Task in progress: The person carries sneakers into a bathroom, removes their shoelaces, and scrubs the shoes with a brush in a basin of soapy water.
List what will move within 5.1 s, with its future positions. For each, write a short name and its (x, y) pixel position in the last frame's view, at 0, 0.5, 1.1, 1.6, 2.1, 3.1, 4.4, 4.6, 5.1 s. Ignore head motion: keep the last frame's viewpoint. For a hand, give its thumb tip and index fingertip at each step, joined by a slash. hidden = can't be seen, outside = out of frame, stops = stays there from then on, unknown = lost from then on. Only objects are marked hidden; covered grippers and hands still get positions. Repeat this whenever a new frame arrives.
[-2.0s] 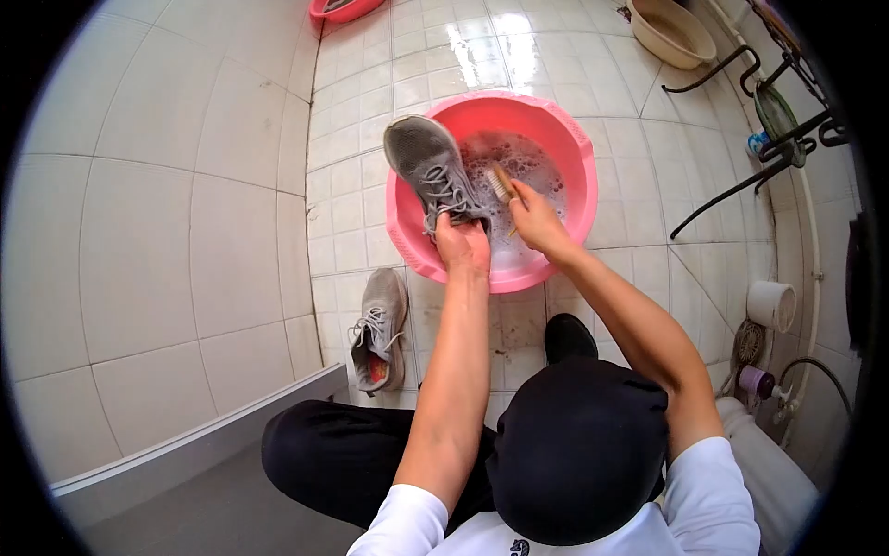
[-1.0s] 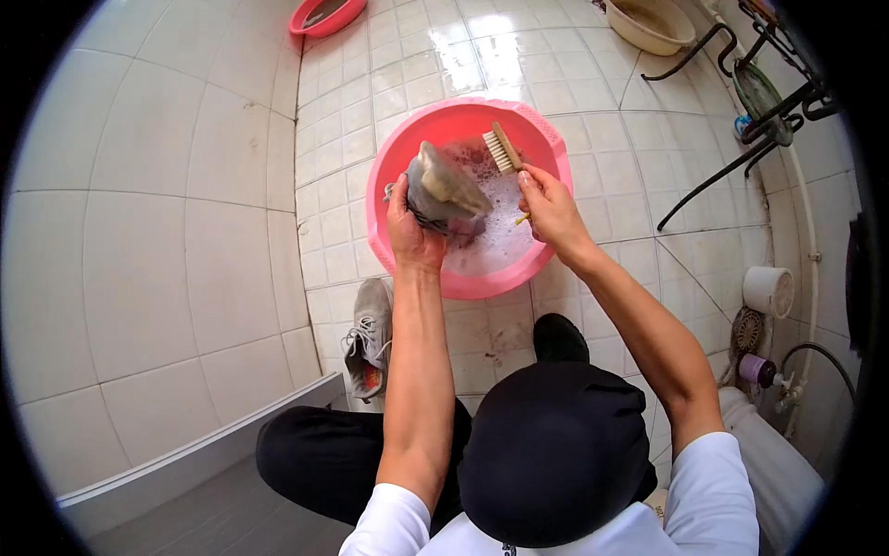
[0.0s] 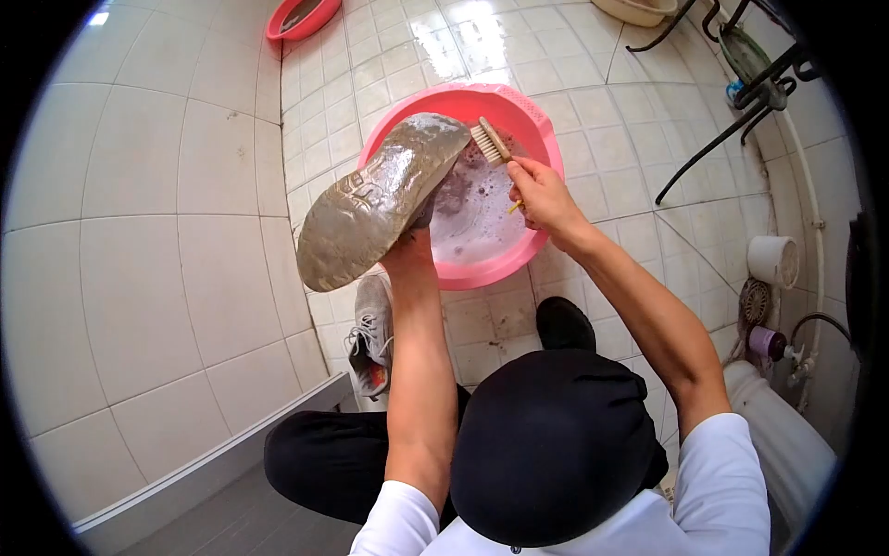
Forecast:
gray sneaker: (386, 199) (438, 161) (405, 191) (384, 206) (432, 199) (441, 192) (444, 191) (435, 200) (435, 194)
wooden scrub brush: (495, 145) (517, 126) (484, 152) (433, 178) (456, 173) (472, 162) (487, 143) (459, 173) (477, 145)
left hand: (348, 208)/(372, 170) (395, 155)/(416, 161) (431, 175)/(431, 189) (407, 165)/(430, 164) (408, 169)/(434, 158) (410, 173)/(439, 160) (401, 162)/(431, 157) (405, 174)/(429, 166) (398, 176)/(425, 164)
right hand: (511, 163)/(503, 163) (528, 149)/(518, 146) (493, 168)/(493, 153) (450, 208)/(439, 178) (467, 181)/(448, 164) (486, 174)/(470, 158) (499, 155)/(496, 145) (469, 180)/(461, 169) (483, 153)/(489, 153)

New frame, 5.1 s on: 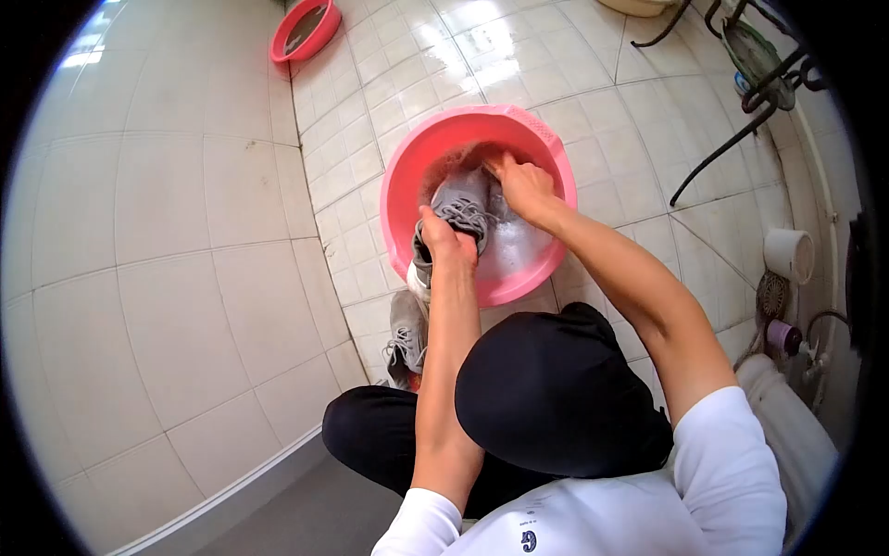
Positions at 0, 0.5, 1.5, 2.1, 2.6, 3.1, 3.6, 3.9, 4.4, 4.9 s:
gray sneaker: (456, 217) (453, 218) (469, 232) (453, 252) (469, 229) (441, 240) (437, 248) (435, 249) (438, 239) (431, 250)
wooden scrub brush: (492, 165) (475, 190) (460, 199) (441, 212) (482, 167) (473, 193) (424, 211) (418, 224) (464, 189) (415, 218)
left hand: (419, 204)/(444, 188) (424, 200)/(447, 186) (437, 206)/(460, 192) (496, 224)/(493, 210) (440, 207)/(462, 195) (451, 224)/(475, 221) (453, 224)/(474, 220) (454, 221)/(473, 217) (449, 219)/(465, 214) (454, 226)/(465, 222)
right hand: (498, 174)/(504, 171) (485, 196)/(494, 196) (473, 208)/(465, 193) (470, 234)/(481, 225) (491, 175)/(499, 174) (478, 188)/(478, 181) (440, 212)/(434, 201) (445, 217)/(434, 205) (468, 189)/(468, 183) (443, 211)/(428, 202)

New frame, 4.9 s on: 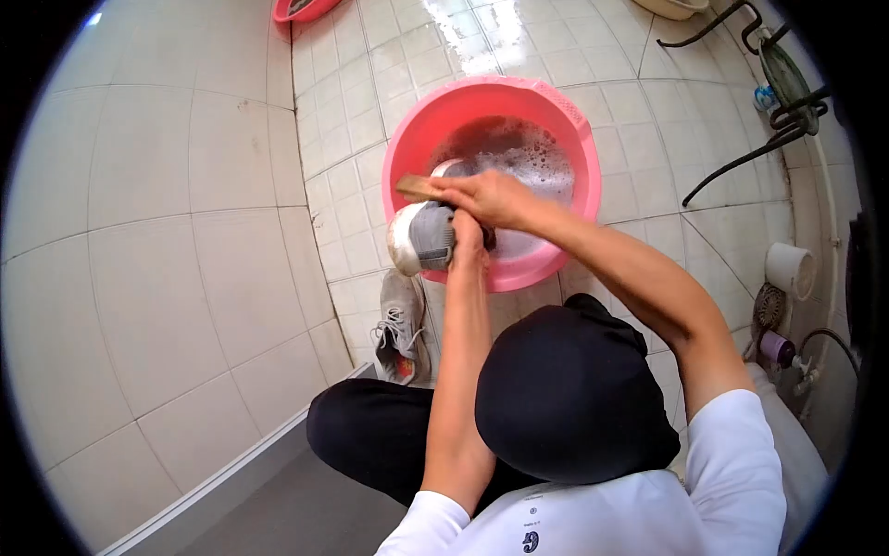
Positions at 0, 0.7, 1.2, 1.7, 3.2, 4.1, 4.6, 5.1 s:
gray sneaker: (433, 227) (441, 223) (442, 215) (440, 220) (454, 202) stops
wooden scrub brush: (424, 188) (460, 166) (471, 161) (456, 163) (498, 147) (483, 172) (505, 163) (453, 194)
left hand: (461, 202)/(473, 199) (465, 206)/(463, 202) (462, 204)/(459, 200) (467, 202)/(464, 198) (417, 192)/(457, 167) (418, 190)/(457, 169) (419, 181)/(458, 164) (416, 190)/(448, 172)
right hand: (457, 183)/(438, 172) (470, 178)/(463, 169) (474, 182)/(454, 165) (466, 175)/(446, 165) (500, 154)/(487, 147) (490, 187)/(469, 168) (505, 169)/(496, 164) (481, 207)/(462, 183)

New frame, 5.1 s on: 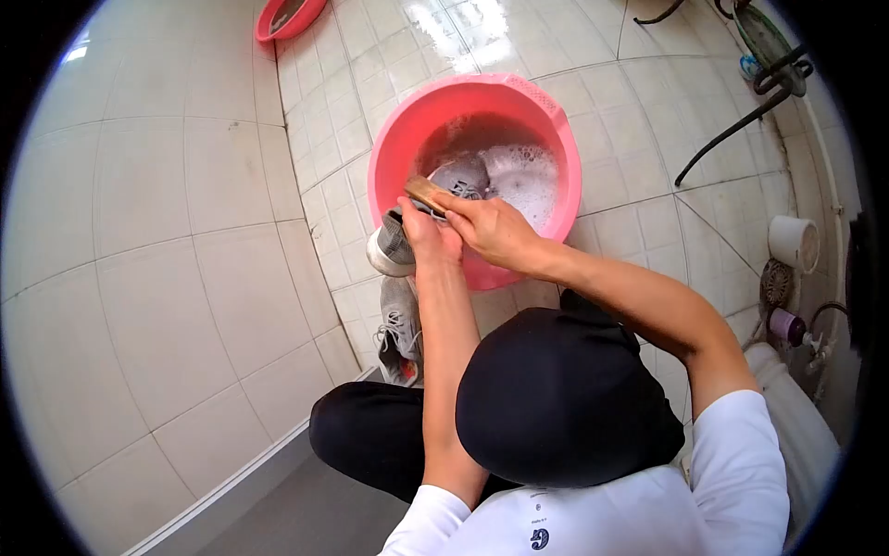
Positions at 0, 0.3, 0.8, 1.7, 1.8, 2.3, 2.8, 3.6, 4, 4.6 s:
gray sneaker: (438, 204) (440, 203) (433, 212) (435, 226) (433, 232) (426, 235) (445, 221) (474, 199) (488, 214) (492, 211)
wooden scrub brush: (431, 196) (491, 143) (463, 163) (441, 176) (414, 204) (438, 195) (472, 174) (461, 124) (466, 142) (421, 187)
left hand: (398, 196)/(429, 174) (406, 192)/(436, 166) (424, 197)/(447, 183) (461, 207)/(474, 206) (464, 208)/(475, 204) (425, 197)/(448, 187) (422, 202)/(448, 188) (420, 186)/(444, 175) (462, 200)/(467, 195) (467, 202)/(466, 192)
right hand: (459, 206)/(439, 185) (495, 153)/(485, 139) (469, 172)/(454, 155) (451, 190)/(430, 183) (447, 201)/(428, 194) (461, 207)/(443, 188) (479, 184)/(460, 172) (501, 141)/(483, 115) (478, 151)/(478, 138) (435, 179)/(427, 174)

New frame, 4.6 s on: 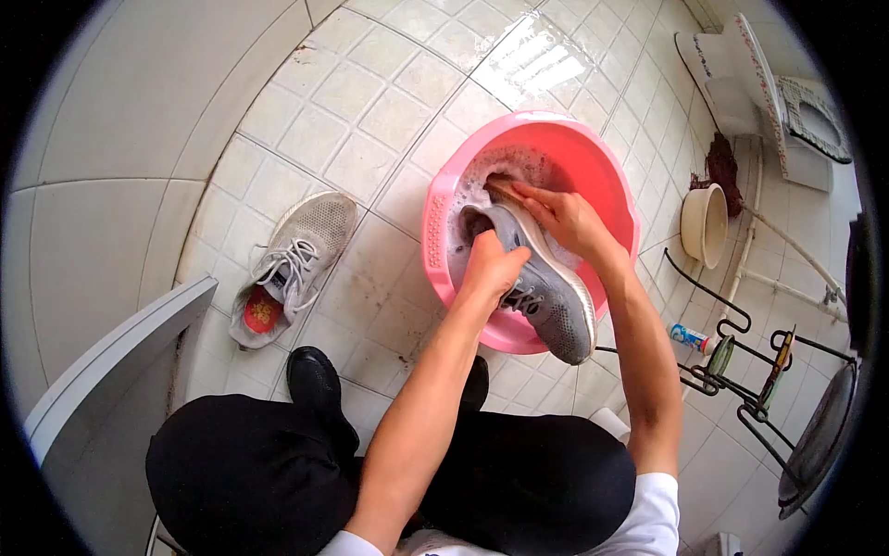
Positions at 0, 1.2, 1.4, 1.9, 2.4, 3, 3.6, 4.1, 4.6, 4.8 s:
gray sneaker: (535, 281) (540, 281) (536, 283) (535, 281) (537, 282) (538, 282) (540, 282) (538, 283) (517, 269) (511, 265)
wooden scrub brush: (510, 190) (547, 245) (502, 200) (511, 192) (579, 266) (583, 270) (562, 259) (575, 211) (571, 213) (562, 234)
left hand: (527, 252)/(524, 236) (521, 250)/(517, 236) (523, 246)/(521, 232) (522, 246)/(519, 235) (522, 249)/(524, 247) (523, 249)/(525, 243) (521, 250)/(523, 243) (520, 229)/(533, 235) (506, 230)/(513, 231) (496, 235)/(498, 233)
right hand: (540, 210)/(529, 190) (567, 252)/(554, 232) (529, 216)/(519, 197) (535, 209)/(528, 190) (604, 280)/(590, 261) (603, 285)/(590, 263) (585, 272)/(568, 252) (581, 226)/(582, 207) (563, 229)/(571, 213) (570, 257)/(561, 242)

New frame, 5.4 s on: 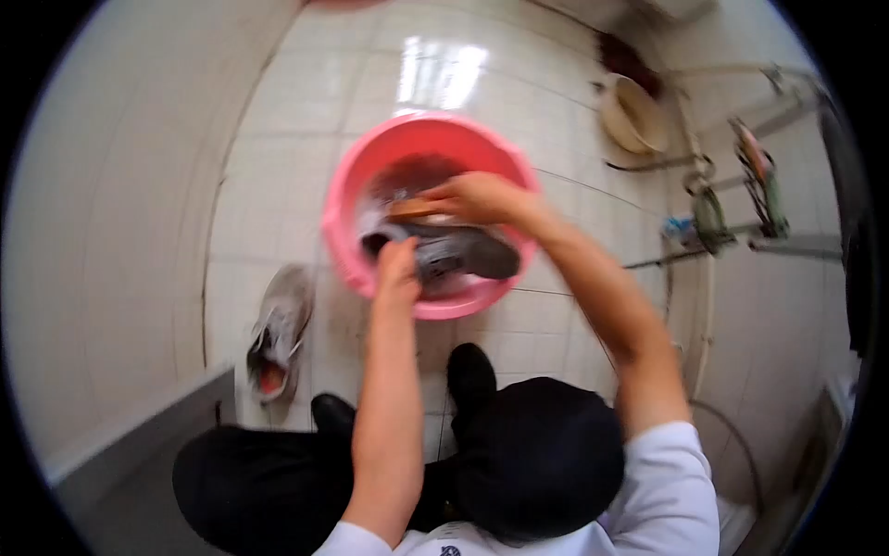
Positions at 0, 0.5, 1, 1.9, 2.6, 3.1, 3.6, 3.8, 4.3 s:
gray sneaker: (444, 252) (443, 248) (447, 251) (452, 245) (449, 234) (436, 234) (434, 235) (431, 236) (435, 220)
wooden scrub brush: (417, 208) (388, 198) (400, 210) (423, 214) (370, 218) (471, 175) (466, 209) (456, 203) (500, 175)
left hand: (414, 236)/(417, 231) (419, 236)/(426, 231) (423, 234)/(427, 231) (421, 238)/(428, 233) (397, 220)/(418, 217) (406, 229)/(425, 227) (397, 225)/(427, 213) (394, 226)/(425, 211) (394, 214)/(419, 201)
right hand: (436, 216)/(425, 204) (404, 200)/(401, 188) (424, 205)/(419, 194) (440, 209)/(438, 201) (393, 221)/(394, 213) (476, 182)/(485, 178) (479, 219)/(478, 201) (462, 226)/(452, 202) (521, 192)/(519, 172)

